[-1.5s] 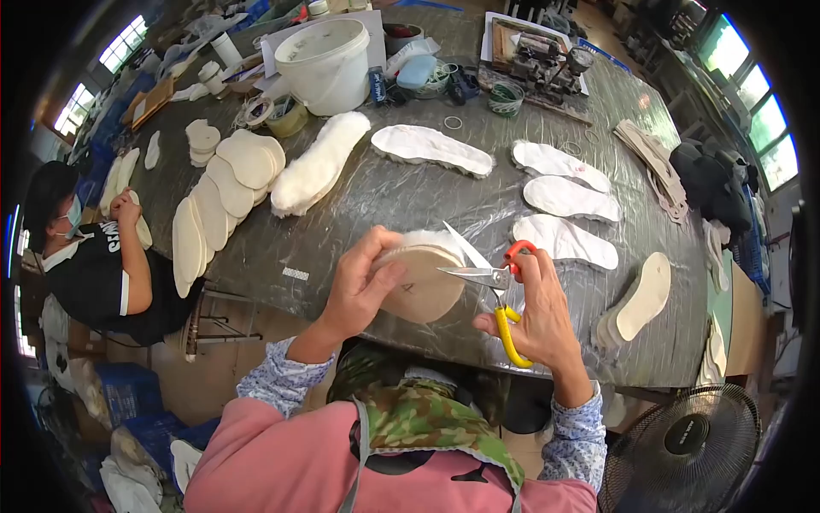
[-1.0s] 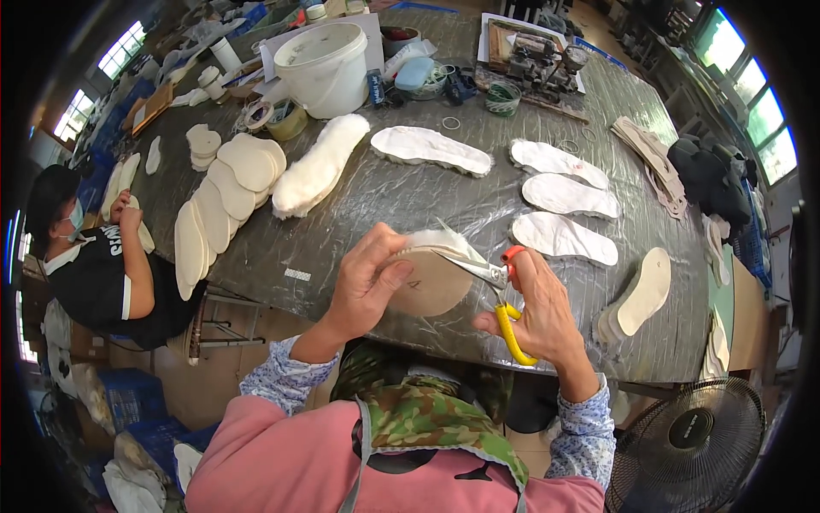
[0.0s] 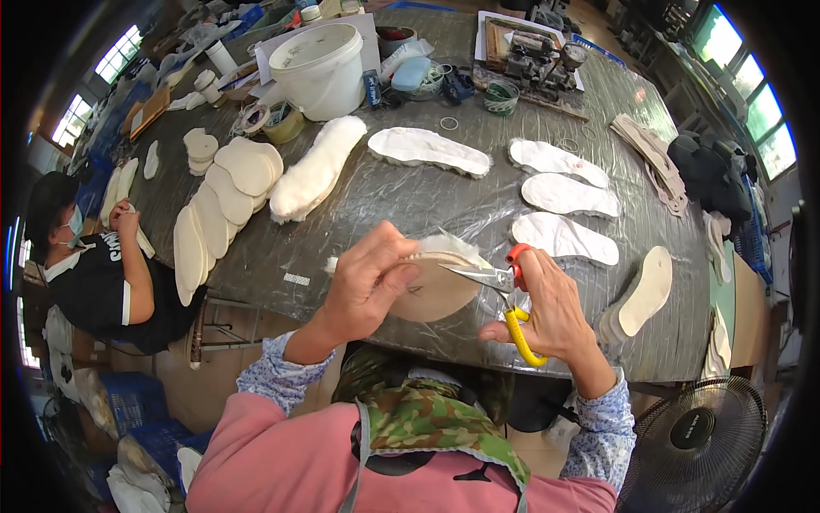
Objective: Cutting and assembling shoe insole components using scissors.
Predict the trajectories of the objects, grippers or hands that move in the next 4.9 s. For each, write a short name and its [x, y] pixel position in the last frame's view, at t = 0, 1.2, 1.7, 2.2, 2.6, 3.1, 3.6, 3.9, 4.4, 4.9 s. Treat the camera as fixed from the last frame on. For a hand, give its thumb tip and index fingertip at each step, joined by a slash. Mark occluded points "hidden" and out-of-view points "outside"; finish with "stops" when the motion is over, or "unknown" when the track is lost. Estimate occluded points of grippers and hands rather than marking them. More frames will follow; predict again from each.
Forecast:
scissors with red and yellow handles: [502, 281] [503, 288] [503, 284] [503, 283] [513, 284] [516, 275] [509, 271] [512, 270] [505, 257] [502, 254]
beige insole with attached fur lining: [429, 282] [421, 289] [417, 286] [422, 290] [418, 282] [415, 281] [412, 281] [410, 276] stops
right hand: [474, 338]/[514, 271] [480, 350]/[522, 278] [482, 356]/[516, 271] [479, 353]/[515, 269] [485, 348]/[524, 287] [489, 343]/[527, 268] [486, 344]/[522, 260] [489, 338]/[530, 274] [483, 325]/[522, 252] [481, 320]/[525, 253]

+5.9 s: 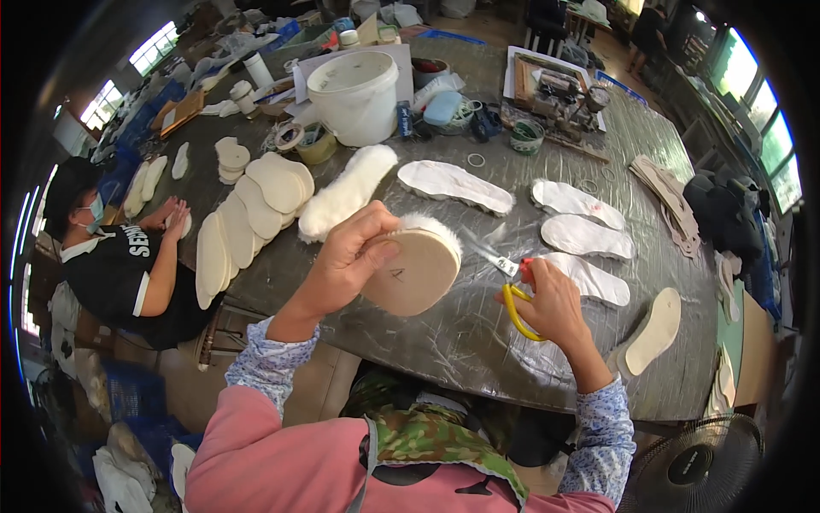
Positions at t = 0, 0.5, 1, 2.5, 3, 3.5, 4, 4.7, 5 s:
scissors with red and yellow handles: [509, 267] [474, 274] [474, 274] [474, 274] [474, 274] [473, 282] [496, 164] stops
beige insole with attached fur lining: [413, 267] [417, 263] [529, 271] [670, 324] [670, 317] stops
flat beige felt insole: [275, 182] [275, 182] [275, 182] [275, 182] [275, 182] [282, 175] [221, 143] [399, 257] [347, 273]
white fur insole lining: [583, 278] [583, 278] [583, 278] [583, 278] [583, 278] [583, 278] [583, 278] [585, 249] [548, 275]
left hand: [397, 249]/[400, 237] [395, 249]/[395, 198] [471, 321]/[488, 292] [320, 258]/[324, 248] [288, 214]/[285, 194] [287, 203]/[286, 195] [201, 145]/[206, 132] [302, 191]/[315, 172] [244, 224]/[251, 199]
right hand: [500, 297]/[528, 277] [472, 275]/[480, 237] [587, 220]/[586, 209] [659, 307]/[677, 301] [555, 311]/[558, 292] [490, 309]/[496, 287] [511, 179]/[508, 161] [538, 302]/[542, 284] [494, 304]/[493, 288]

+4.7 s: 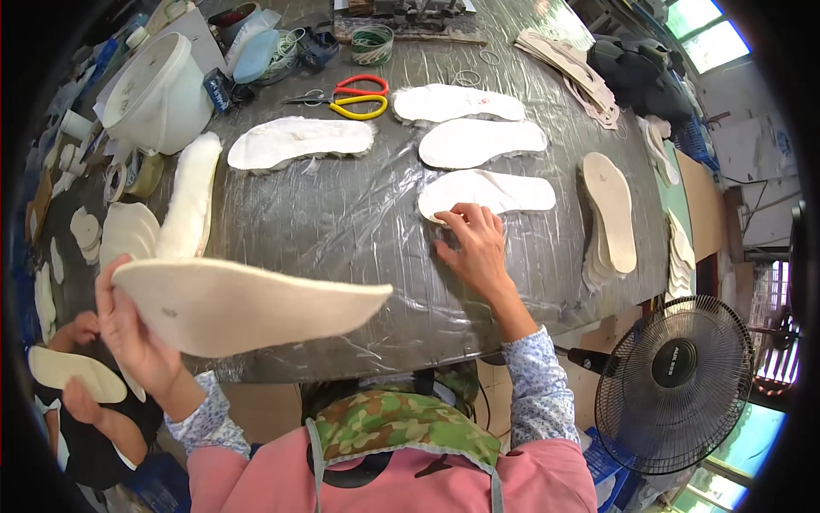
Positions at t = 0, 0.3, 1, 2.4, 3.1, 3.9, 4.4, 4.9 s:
flat beige felt insole: [243, 308] [208, 347] [200, 393] [311, 385] [315, 383] [339, 355] [319, 356] [282, 382]
white fur insole lining: [487, 194] [439, 228] [361, 285] [351, 300] [340, 298] stops
left hand: [115, 295]/[117, 255] [100, 369]/[89, 334] [122, 421]/[116, 395] [261, 332]/[277, 324] [262, 328]/[277, 319] [280, 309]/[290, 297] [263, 321]/[268, 306] [220, 374]/[218, 361]
right hand: [444, 241]/[441, 220] [392, 268]/[383, 253] [383, 285]/[360, 278] [382, 294]/[366, 277] [421, 236]/[416, 229] [365, 257]/[368, 254] [364, 277]/[361, 263] [371, 376]/[350, 322]

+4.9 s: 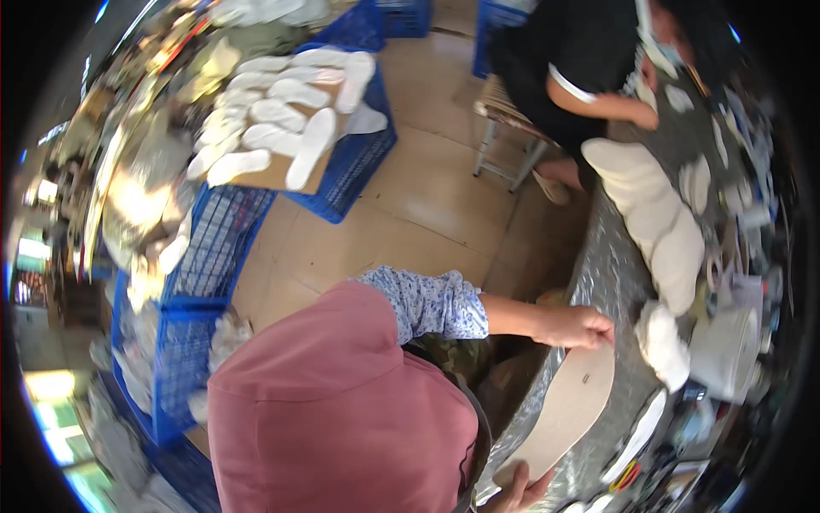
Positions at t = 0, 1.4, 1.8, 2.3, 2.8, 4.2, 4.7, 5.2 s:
flat beige felt insole: [566, 413] [536, 442] [543, 448] [540, 397] [537, 376] [539, 441] stops
left hand: [598, 349]/[604, 352] [581, 385]/[583, 386] [578, 388]/[586, 394] [540, 338]/[557, 336] [520, 309]/[538, 306] [582, 379]/[588, 379] [576, 383]/[581, 385] [578, 384]/[584, 387]
right hand: [517, 463]/[546, 453] [486, 493]/[488, 494] [493, 506]/[493, 506] [554, 453]/[557, 450] [534, 458]/[541, 457] [490, 490]/[491, 492] [487, 494]/[484, 494] [484, 493]/[480, 495]

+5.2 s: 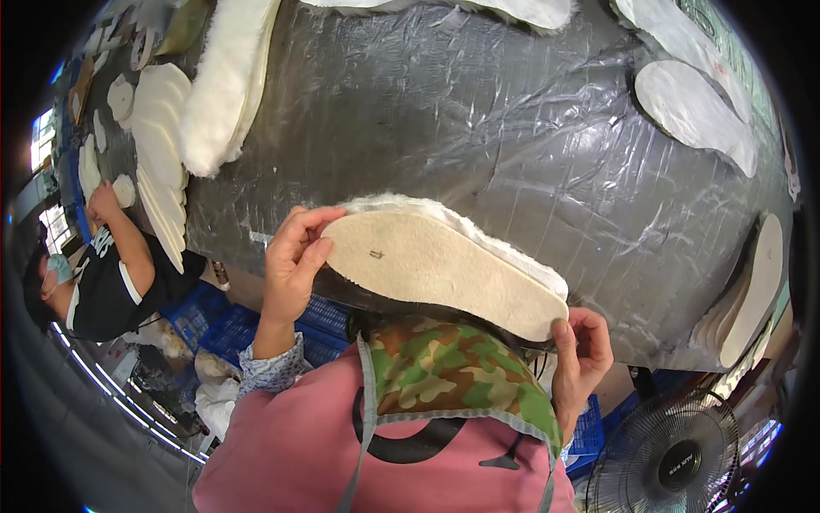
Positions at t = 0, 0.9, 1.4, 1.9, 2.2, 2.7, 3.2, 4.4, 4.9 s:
flat beige felt insole: [442, 269] [461, 268] [459, 263] [455, 258] [455, 260] [451, 266] [457, 265] [482, 277] [490, 276]
left hand: [332, 240]/[339, 212] [358, 245]/[348, 223] [354, 238]/[343, 216] [357, 237]/[347, 210] [355, 243]/[347, 213] [349, 245]/[349, 218] [378, 239]/[388, 195] [419, 227]/[433, 211] [439, 242]/[458, 201]
right hand: [558, 321]/[564, 319] [589, 325]/[592, 328] [585, 328]/[591, 332] [584, 325]/[590, 329] [582, 325]/[587, 329] [576, 325]/[581, 327] [570, 325]/[574, 326] [551, 316]/[561, 309] [539, 319]/[565, 303]

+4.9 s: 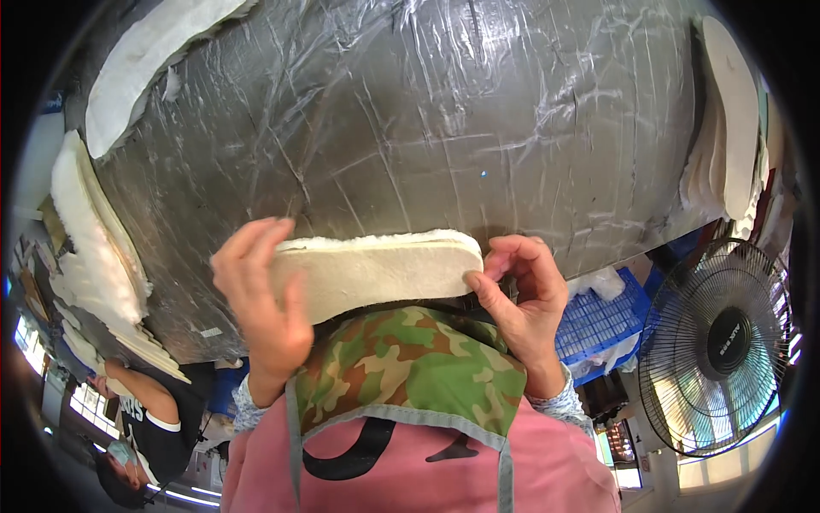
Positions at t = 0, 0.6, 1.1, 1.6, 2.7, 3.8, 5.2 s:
flat beige felt insole: [374, 273] [349, 276] [345, 278] [346, 279] [337, 288] [329, 287] [331, 263]
left hand: [307, 272]/[290, 228] [415, 279]/[442, 227] [408, 285]/[428, 221] [411, 290]/[437, 229] [435, 283]/[453, 228] [427, 256]/[439, 233] [379, 281]/[349, 241]
right hand: [468, 276]/[489, 245] [468, 270]/[495, 237] [470, 272]/[494, 244] [485, 261]/[487, 249] [465, 274]/[467, 266] [454, 264]/[461, 241] [441, 241]/[421, 217]

